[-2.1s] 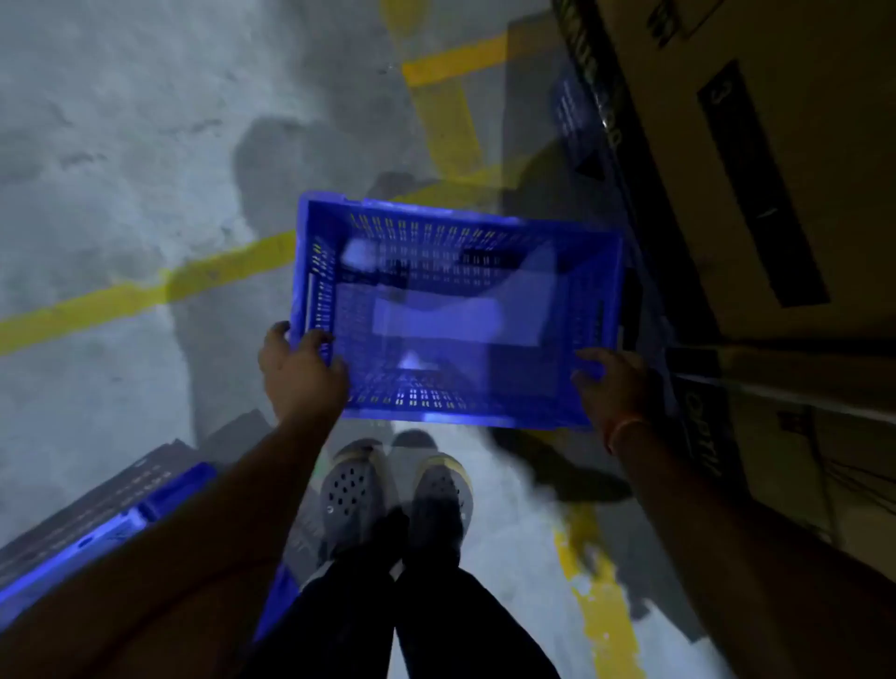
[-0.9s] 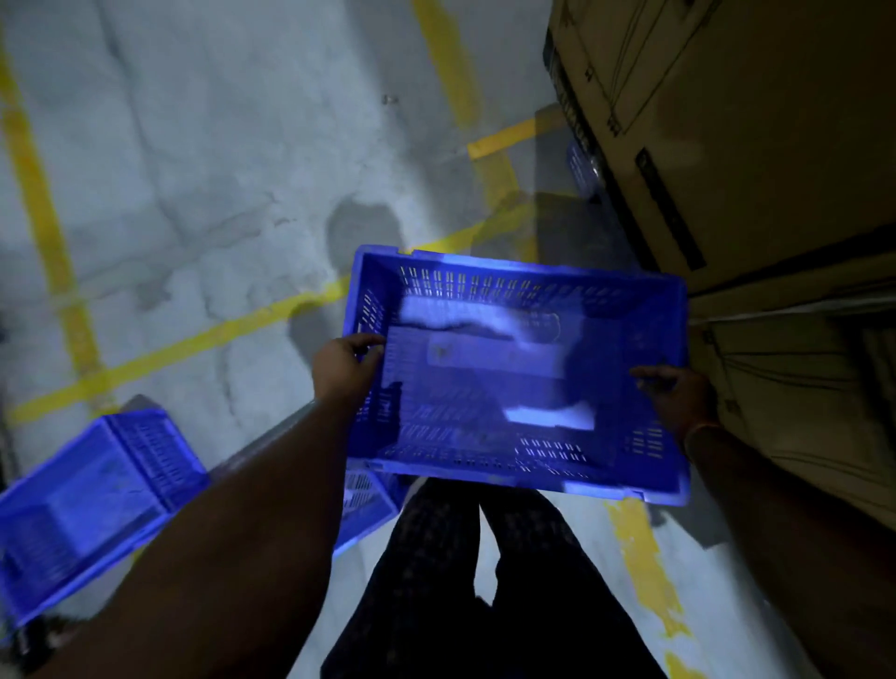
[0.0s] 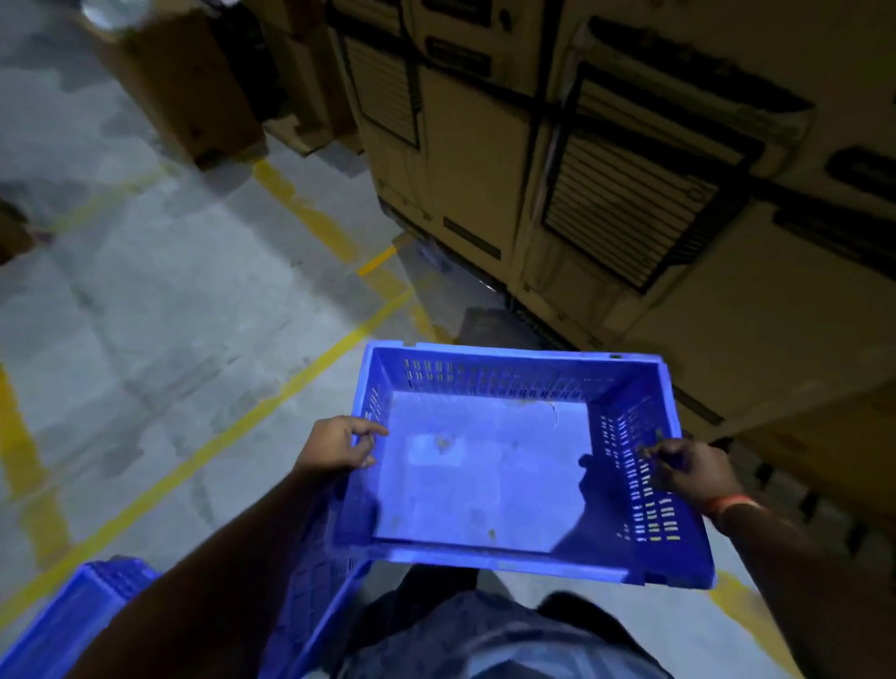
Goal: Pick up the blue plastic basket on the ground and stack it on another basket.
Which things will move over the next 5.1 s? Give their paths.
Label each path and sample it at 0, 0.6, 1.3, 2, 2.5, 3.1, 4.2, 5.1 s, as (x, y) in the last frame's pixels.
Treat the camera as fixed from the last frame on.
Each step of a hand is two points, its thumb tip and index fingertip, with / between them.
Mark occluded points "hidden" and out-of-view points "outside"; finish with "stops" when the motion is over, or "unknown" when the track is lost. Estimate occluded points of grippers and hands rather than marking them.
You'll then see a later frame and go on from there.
blue plastic basket with solid bottom: (515, 462) outside outside outside outside outside stops
left hand: (366, 443)/(384, 444) outside outside outside (626, 676)/(639, 669) outside outside outside/(175, 671)
right hand: (663, 478)/(647, 462) outside outside outside outside outside outside (285, 556)/(272, 561)

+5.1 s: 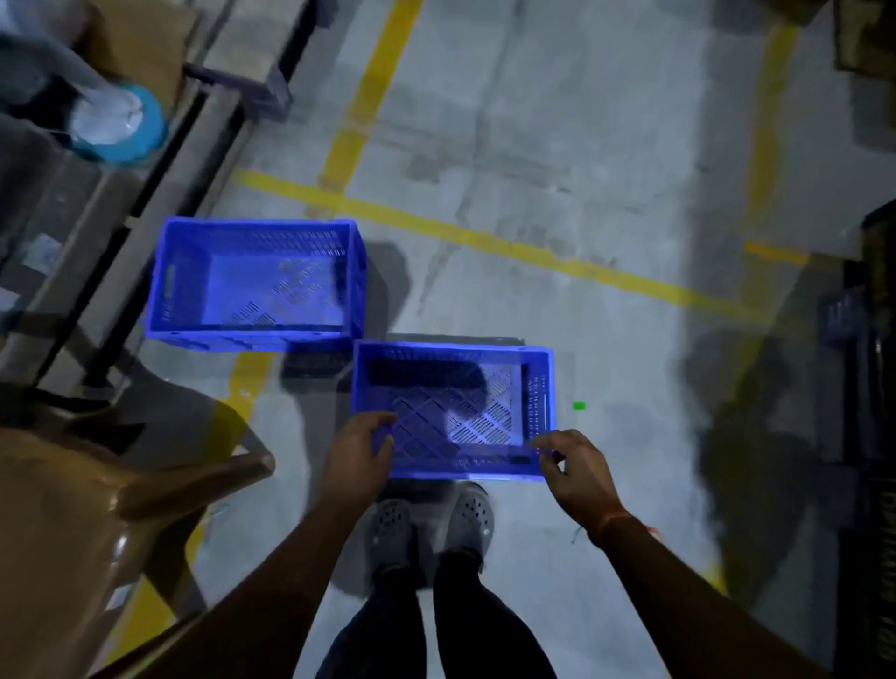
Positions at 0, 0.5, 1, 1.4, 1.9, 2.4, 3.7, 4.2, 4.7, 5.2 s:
blue plastic basket with lattice bottom: (454, 410) (454, 410) (461, 425) (484, 430) (533, 435) (602, 443) outside outside outside outside
left hand: (387, 441)/(392, 424) (388, 426)/(385, 411) (369, 411)/(377, 399) (365, 396)/(372, 387) (380, 375)/(384, 349) (462, 350)/(470, 325) outside outside outside outside
right hand: (549, 462)/(534, 449) (538, 427)/(537, 413) (537, 425)/(531, 413) (593, 436)/(587, 420) (770, 499)/(758, 470) outside outside outside outside outside

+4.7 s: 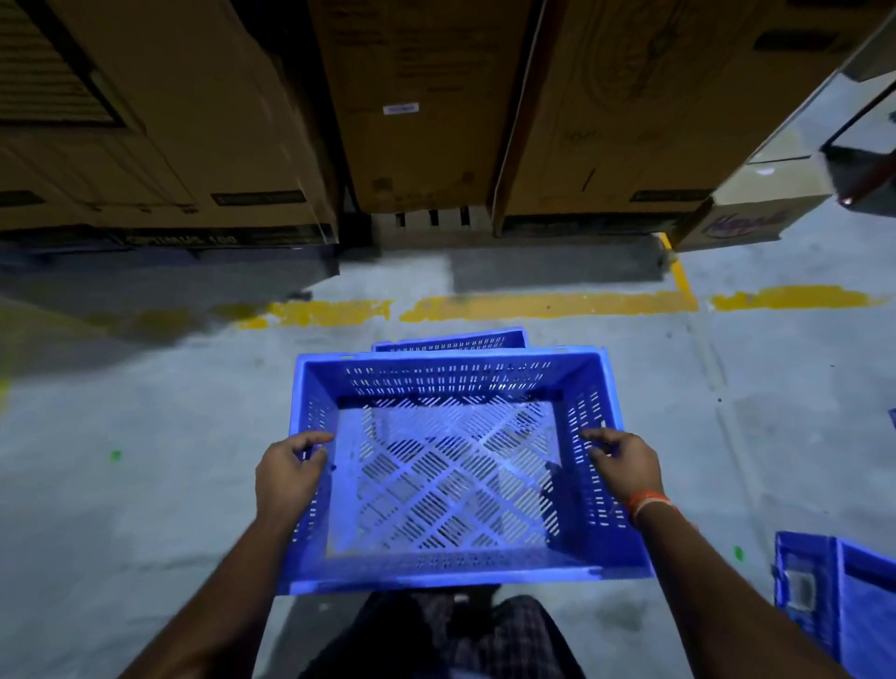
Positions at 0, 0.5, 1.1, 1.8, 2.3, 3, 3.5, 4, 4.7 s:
blue plastic basket with lattice bottom: (459, 470) (461, 399) (462, 366) (467, 365) (469, 368) (468, 367) (462, 367) (466, 367) (468, 373)
left hand: (322, 452)/(330, 441) (366, 400)/(376, 390) (376, 374)/(384, 360) (379, 375)/(385, 363) (378, 375)/(385, 364) (377, 377)/(381, 370) (377, 370)/(380, 362) (382, 376)/(390, 368) (378, 387)/(388, 378)
right hand: (593, 458)/(581, 442) (554, 393)/(545, 384) (538, 353)/(533, 350) (538, 356)/(535, 351) (540, 359)/(538, 353) (539, 355)/(534, 351) (537, 347)/(536, 344) stops

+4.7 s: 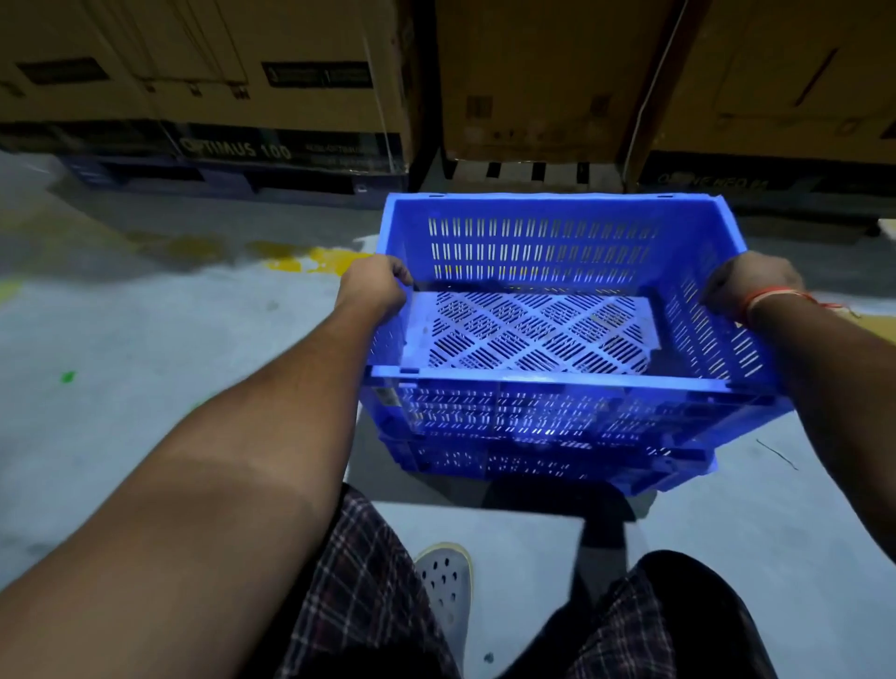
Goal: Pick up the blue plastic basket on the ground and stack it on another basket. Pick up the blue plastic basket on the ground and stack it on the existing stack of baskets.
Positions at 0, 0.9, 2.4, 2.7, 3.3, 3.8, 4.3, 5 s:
blue plastic basket with lattice bottom: (563, 315) (550, 320) (551, 325) (557, 322) (556, 320) (551, 325) (561, 289) hidden
left hand: (389, 296)/(411, 287) (391, 301)/(409, 292) (392, 302)/(411, 297) (394, 304)/(413, 299) (394, 298)/(414, 300) (394, 298)/(412, 301) (407, 295)/(403, 280) unknown
right hand: (705, 299)/(715, 298) (713, 304)/(720, 300) (721, 306)/(727, 307) (724, 306)/(728, 308) (716, 302)/(726, 307) (721, 301)/(728, 308) (712, 316)/(709, 290) unknown

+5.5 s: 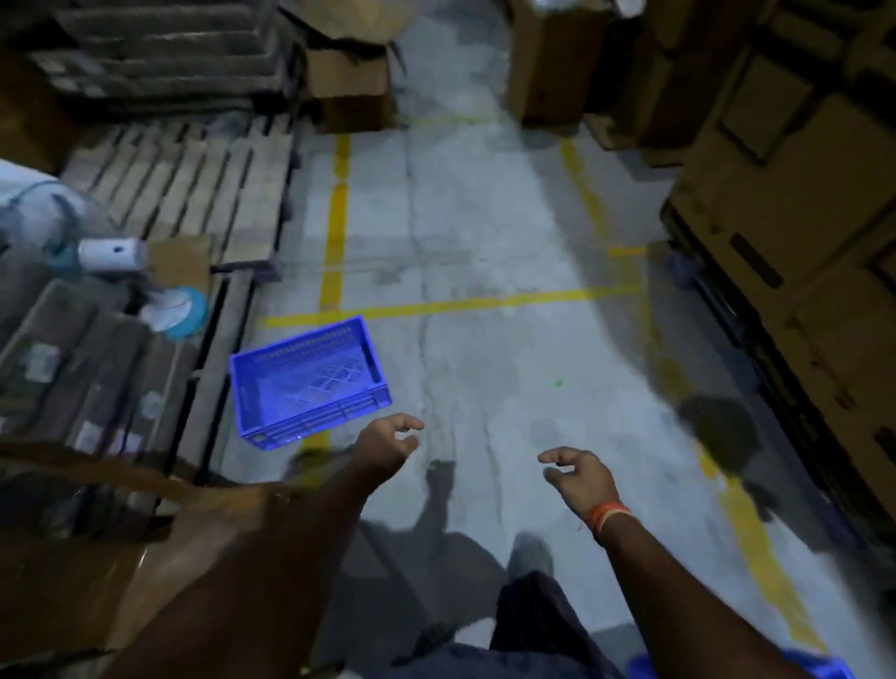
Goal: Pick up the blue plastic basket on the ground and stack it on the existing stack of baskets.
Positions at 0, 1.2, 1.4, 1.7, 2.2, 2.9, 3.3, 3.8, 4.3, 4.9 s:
blue plastic basket with lattice bottom: (309, 382) (309, 382) (309, 382) (309, 382) (320, 377) (320, 325) (327, 276) (381, 308) (522, 467) outside
left hand: (417, 445)/(423, 436) (279, 347)/(280, 348) (281, 375)/(279, 374) (277, 395)/(272, 393) (254, 395)/(257, 388) (233, 336)/(235, 333) (240, 256)/(241, 256) (326, 246)/(330, 244) (507, 348)/(513, 347) (740, 568)/(744, 565)
right hand: (549, 477)/(539, 467) (351, 334)/(348, 331) (357, 350)/(356, 347) (363, 362)/(361, 358) (366, 359)/(358, 357) (379, 296)/(371, 292) (403, 266)/(397, 261) (451, 354)/(456, 344) (565, 620)/(576, 609) outside

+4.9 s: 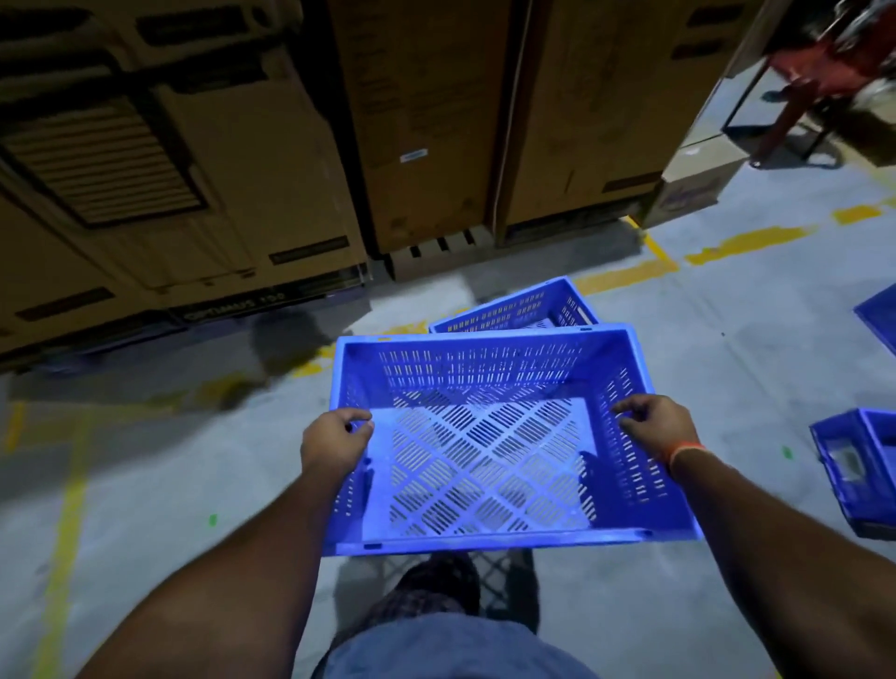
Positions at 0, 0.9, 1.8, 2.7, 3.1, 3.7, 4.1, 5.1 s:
blue plastic basket with lattice bottom: (497, 440) (552, 292) (547, 293) (558, 310) (551, 322) (545, 331) (545, 332) (552, 328)
left hand: (370, 425)/(369, 419) (468, 323)/(466, 318) (470, 338)/(471, 332) (469, 346)/(468, 340) (463, 343)/(457, 340) stops
right hand: (623, 430)/(615, 418) (620, 285)/(612, 282) (597, 273)/(594, 273) (596, 277)/(593, 274) (591, 280)/(596, 276) (597, 293)/(603, 288) (599, 296)/(604, 291) (599, 288)/(599, 284)

